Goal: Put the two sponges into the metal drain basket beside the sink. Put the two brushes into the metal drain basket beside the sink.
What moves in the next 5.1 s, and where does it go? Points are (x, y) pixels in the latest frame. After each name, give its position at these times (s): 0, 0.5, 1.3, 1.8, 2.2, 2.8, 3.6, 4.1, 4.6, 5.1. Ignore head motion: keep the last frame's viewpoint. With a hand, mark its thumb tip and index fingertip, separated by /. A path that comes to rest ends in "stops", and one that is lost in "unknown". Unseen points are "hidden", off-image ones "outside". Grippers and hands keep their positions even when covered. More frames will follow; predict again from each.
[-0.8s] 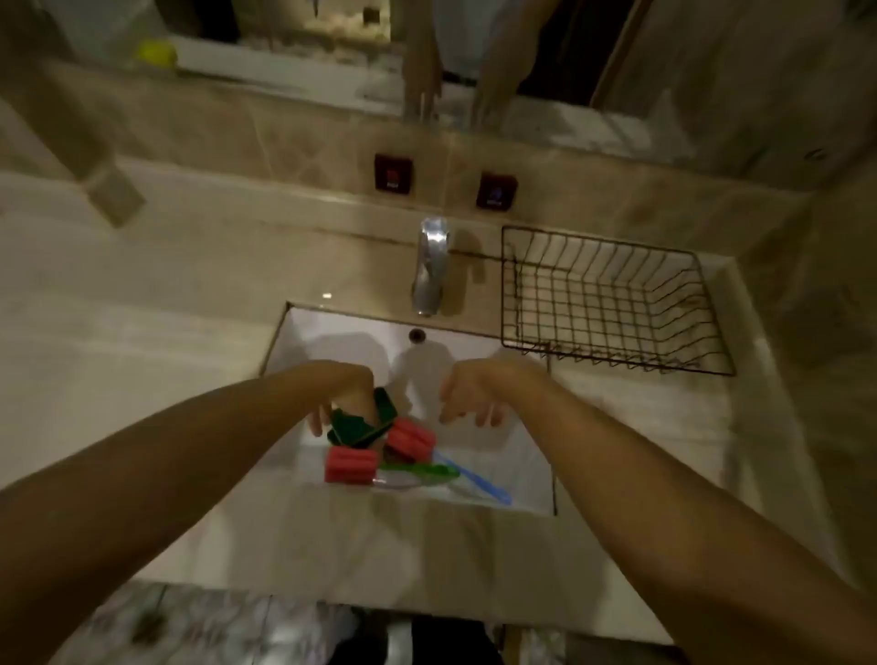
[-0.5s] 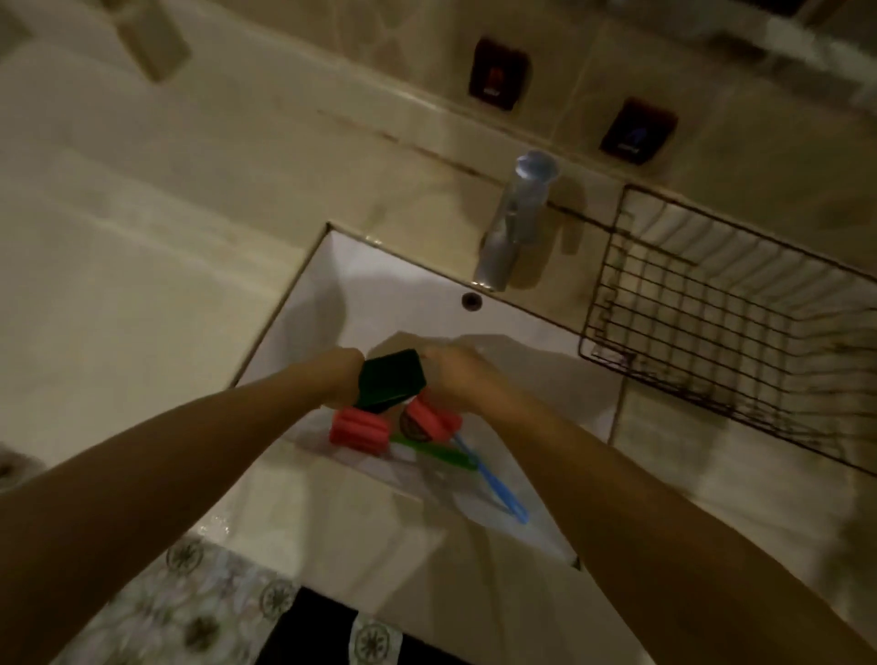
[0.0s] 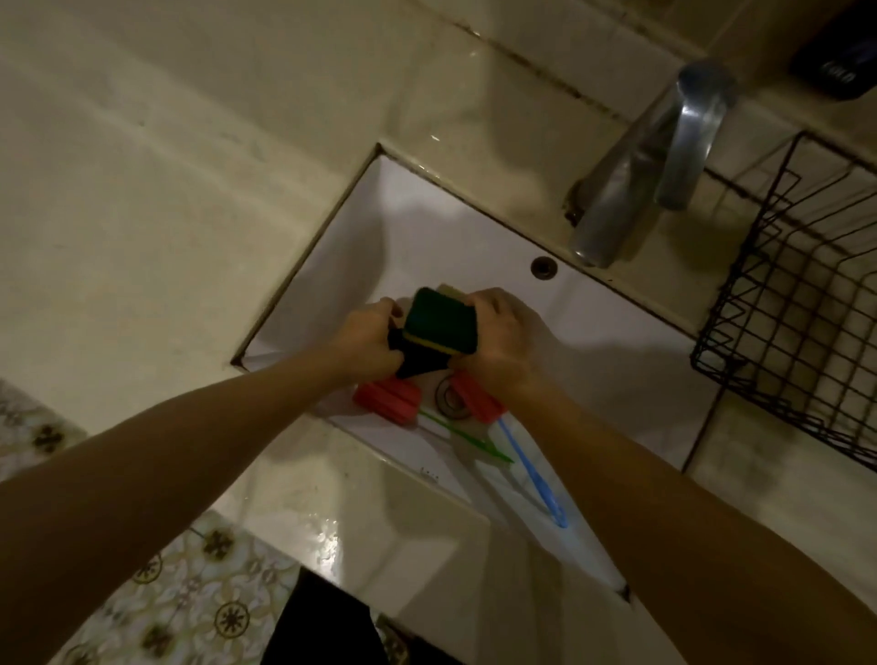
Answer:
green and yellow sponge: (415, 355) (437, 348) (756, 395) outside (876, 275) (840, 254) (825, 270) (816, 280) stops
green and yellow sponge: (441, 321) (500, 366) (859, 560) outside outside outside (818, 242) (841, 246) stops
red foam brush with blue handle: (504, 429) (504, 429) (504, 429) (504, 429) (504, 429) (504, 429) (504, 429) (504, 429) (482, 422) (487, 419)
left hand: (405, 354)/(399, 317) (418, 384)/(415, 319) (657, 391)/(739, 319) (837, 309)/outside (785, 284)/(869, 217) (772, 256)/(799, 218) (791, 227)/(764, 217) (527, 384)/(518, 401) (454, 421)/(461, 420) (465, 413)/(462, 405)
right hand: (455, 361)/(463, 307) (478, 394)/(521, 369) (788, 579)/outside outside outside outside (832, 302)/(871, 227) (625, 400)/(619, 381) (494, 446)/(496, 437) (489, 449)/(488, 439)

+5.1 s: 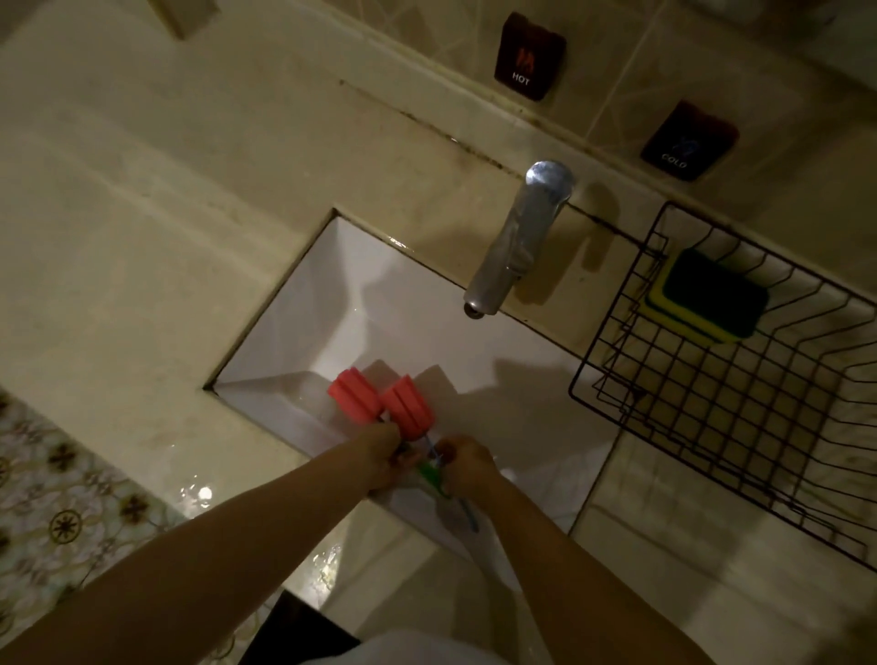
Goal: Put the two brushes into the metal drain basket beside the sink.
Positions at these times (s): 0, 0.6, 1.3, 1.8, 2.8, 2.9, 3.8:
red foam brush with blue handle: (429, 440) (533, 416) (757, 389) (706, 356) (776, 366) (788, 368) (788, 368)
red foam brush with green handle: (388, 426) (482, 420) (625, 406) (625, 413) (696, 365) (672, 369) (677, 390)
left hand: (408, 434)/(411, 428) (525, 451)/(528, 442) (691, 442)/(697, 449) (692, 441)/(693, 449) (709, 451)/(716, 458) (683, 449)/(687, 460) (657, 426)/(676, 456)
right hand: (429, 468)/(432, 459) (542, 451)/(528, 438) (763, 423)/(761, 398) (734, 391)/(708, 359) (746, 390)/(733, 378) (723, 389)/(710, 376) (717, 420)/(706, 433)

